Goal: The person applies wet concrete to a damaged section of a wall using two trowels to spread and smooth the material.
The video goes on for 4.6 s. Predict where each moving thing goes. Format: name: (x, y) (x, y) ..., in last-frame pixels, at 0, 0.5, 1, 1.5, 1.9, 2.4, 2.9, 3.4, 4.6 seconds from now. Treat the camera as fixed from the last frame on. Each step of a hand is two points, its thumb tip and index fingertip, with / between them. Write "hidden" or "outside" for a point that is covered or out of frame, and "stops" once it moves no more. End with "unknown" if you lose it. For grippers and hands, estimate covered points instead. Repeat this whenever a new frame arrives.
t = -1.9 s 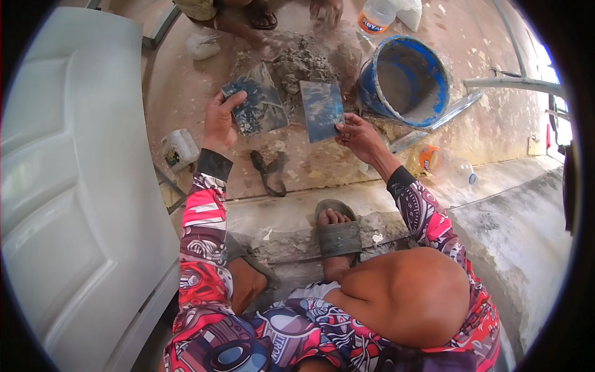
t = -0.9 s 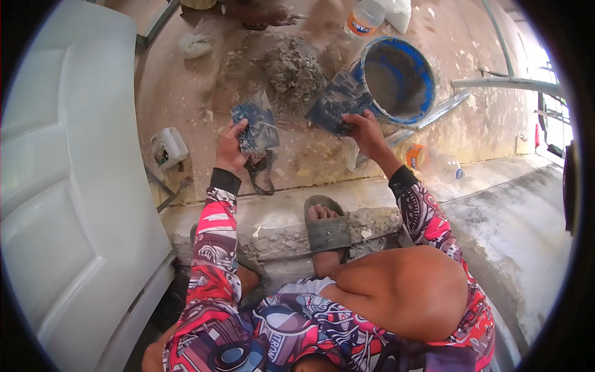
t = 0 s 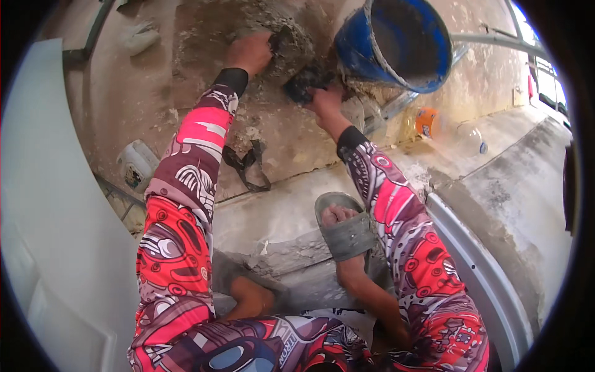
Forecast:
blue-speckled flat metal trowel: (278, 41) (297, 63) (258, 26) (90, 70) (175, 91) (182, 80) (119, 53) (189, 2) (190, 47)
dark blue flat metal trowel: (308, 84) (308, 81) (282, 51) outside (200, 16) (201, 46) (254, 46) (259, 16) (252, 19)
left hand: (270, 44)/(268, 39) (282, 66)/(289, 57) (233, 52)/(246, 26) (85, 86)/(93, 78) (173, 103)/(171, 107) (182, 88)/(181, 79) (119, 70)/(124, 57) (158, 80)/(148, 11) (165, 78)/(164, 46)
right hand: (307, 89)/(308, 82) (306, 84)/(308, 75) (299, 60)/(292, 51) outside (217, 24)/(209, 20) (266, 63)/(216, 35) (274, 53)/(272, 52) (264, 14)/(257, 11) (290, 23)/(274, 17)

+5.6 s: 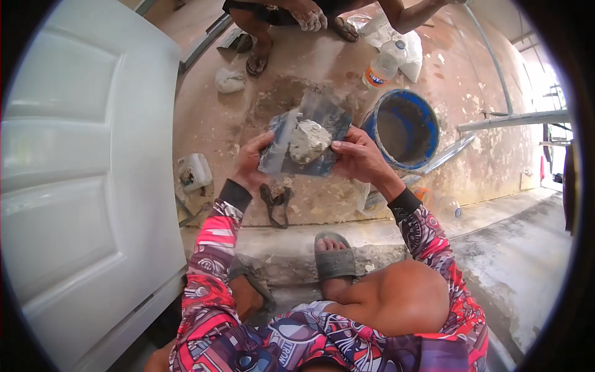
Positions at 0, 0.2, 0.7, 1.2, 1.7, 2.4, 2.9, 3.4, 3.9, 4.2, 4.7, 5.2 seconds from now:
blue-speckled flat metal trowel: (279, 142) (243, 161) (220, 207) (217, 297) (188, 331) (173, 361) (179, 371) (185, 367) (191, 357) (202, 358) outside hidden
dark blue flat metal trowel: (315, 134) (302, 132) (259, 129) (180, 248) (199, 335) (179, 333) (168, 339) (173, 336) (177, 336) (186, 323) (182, 340) (171, 355)
left hand: (270, 133)/(283, 134) (235, 161)/(240, 169) (215, 213)/(218, 206) (212, 309)/(218, 295) (189, 337)/(187, 328) (179, 366)/(175, 363) outside outside/(180, 368) (192, 362)/(190, 359) (199, 362)/(201, 359) outside unknown
right hand: (334, 142)/(325, 133) (322, 139)/(315, 131) (285, 125)/(264, 113) (180, 256)/(161, 220) (199, 339)/(191, 326) (182, 333)/(177, 328) (169, 340)/(167, 336) (177, 336)/(173, 333) (177, 336)/(176, 333) (187, 322)/(188, 320) (178, 341)/(177, 335) (169, 362)/(166, 351)

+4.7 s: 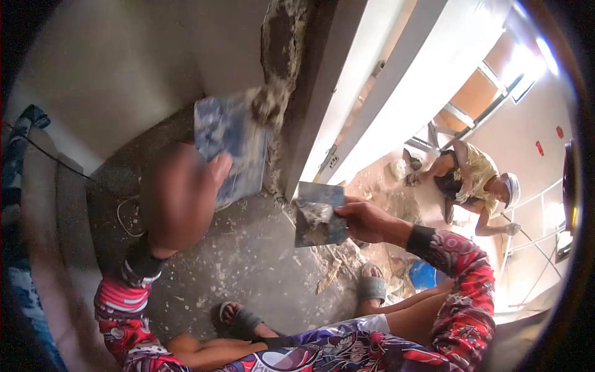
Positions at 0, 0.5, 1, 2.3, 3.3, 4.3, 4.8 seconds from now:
blue-speckled flat metal trowel: (232, 146) (296, 20) (308, 10) (317, 125) (338, 220) (319, 159) outside
dark blue flat metal trowel: (321, 215) (372, 203) (372, 205) (383, 201) (361, 208) (379, 188) (382, 184)
left hand: (225, 169)/(225, 163) (314, 69)/(313, 55) (320, 58)/(317, 15) (276, 153)/(296, 131) (298, 219)/(318, 212) (301, 156)/(306, 149) (310, 44)/(307, 43)
right hand: (337, 209)/(329, 208) (394, 200)/(381, 197) (394, 200)/(379, 194) (407, 210)/(400, 203) (382, 209)/(370, 210) (398, 196)/(393, 194) (406, 192)/(400, 189)

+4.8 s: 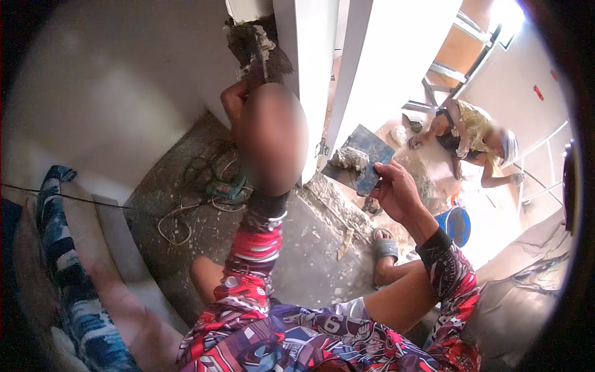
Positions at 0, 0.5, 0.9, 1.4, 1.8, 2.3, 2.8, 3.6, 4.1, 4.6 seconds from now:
blue-speckled flat metal trowel: (258, 61) (272, 57) (285, 64) (265, 102) (285, 165) (299, 173) (277, 146) (276, 186) (296, 187) (307, 185)
dark blue flat metal trowel: (358, 160) (356, 165) (356, 164) (360, 161) (344, 166) (338, 165) (342, 169) (354, 155) (346, 176) (349, 177)
left hand: (270, 92)/(269, 91) (297, 78)/(282, 50) (304, 88)/(295, 58) (263, 119)/(263, 110) (268, 144)/(285, 138) (298, 168)/(306, 166) (259, 150)/(264, 149) (275, 200)/(278, 190) (273, 195)/(294, 185) (289, 184)/(293, 181)
right hand: (378, 162)/(373, 161) (376, 169)/(369, 165) (378, 168)/(368, 164) (381, 167)/(373, 163) (368, 171)/(356, 163) (357, 174)/(344, 167) (362, 177)/(349, 166) (373, 160)/(362, 156) (364, 170)/(356, 169) (363, 170)/(360, 173)

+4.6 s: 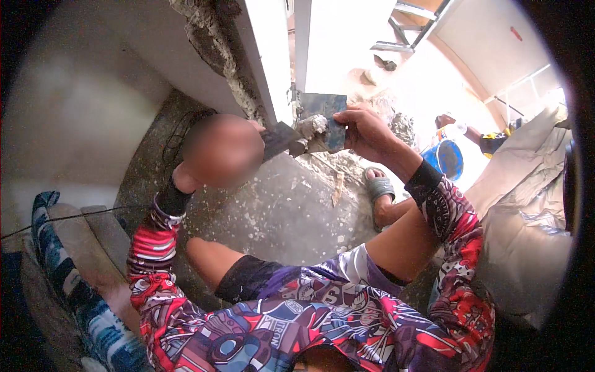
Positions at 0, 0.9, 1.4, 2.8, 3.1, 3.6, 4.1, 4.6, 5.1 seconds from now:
blue-speckled flat metal trowel: (277, 140) (282, 154) (182, 71) (201, 35) (194, 57) (253, 133) (242, 135) (261, 152) (275, 161)
dark blue flat metal trowel: (322, 123) (328, 103) (327, 99) (326, 99) (326, 101) (322, 106) (317, 116) (316, 129) (314, 117)
left hand: (257, 144)/(262, 140) (266, 139)/(277, 136) (187, 98)/(185, 88) (208, 64)/(202, 54) (191, 75)/(190, 75) (232, 134)/(234, 130) (221, 123)/(224, 130) (247, 136)/(250, 141) (259, 144)/(269, 142)
right hand: (335, 113)/(332, 117) (344, 99)/(338, 100) (350, 95)/(342, 96) (350, 97)/(340, 96) (348, 99)/(340, 98) (342, 102)/(333, 97) (336, 106)/(326, 103) (331, 115)/(324, 116) (330, 113)/(318, 111)

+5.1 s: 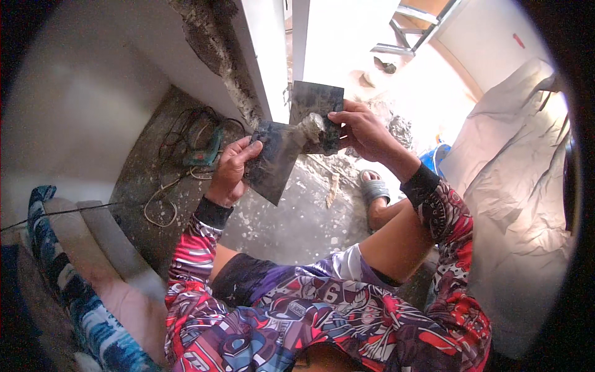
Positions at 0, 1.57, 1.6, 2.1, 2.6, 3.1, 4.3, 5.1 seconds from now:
blue-speckled flat metal trowel: (274, 160) (190, 13) (200, 12) (211, 13) (188, 26) (186, 22) (252, 131) (296, 144)
dark blue flat metal trowel: (316, 117) (315, 110) (317, 109) (329, 107) (319, 108) (323, 107) (322, 102) (317, 121)
left hand: (260, 143)/(270, 141) (226, 34)/(213, 15) (229, 32)/(215, 12) (242, 40)/(232, 10) (176, 34)/(173, 43) (177, 28)/(171, 35) (236, 143)/(236, 142) (263, 154)/(281, 143)
right hand: (332, 115)/(320, 112) (339, 105)/(329, 105) (338, 106)/(328, 105) (351, 103)/(340, 101) (339, 104)/(330, 103) (343, 103)/(333, 103) (344, 98)/(331, 97) (334, 109)/(323, 115)

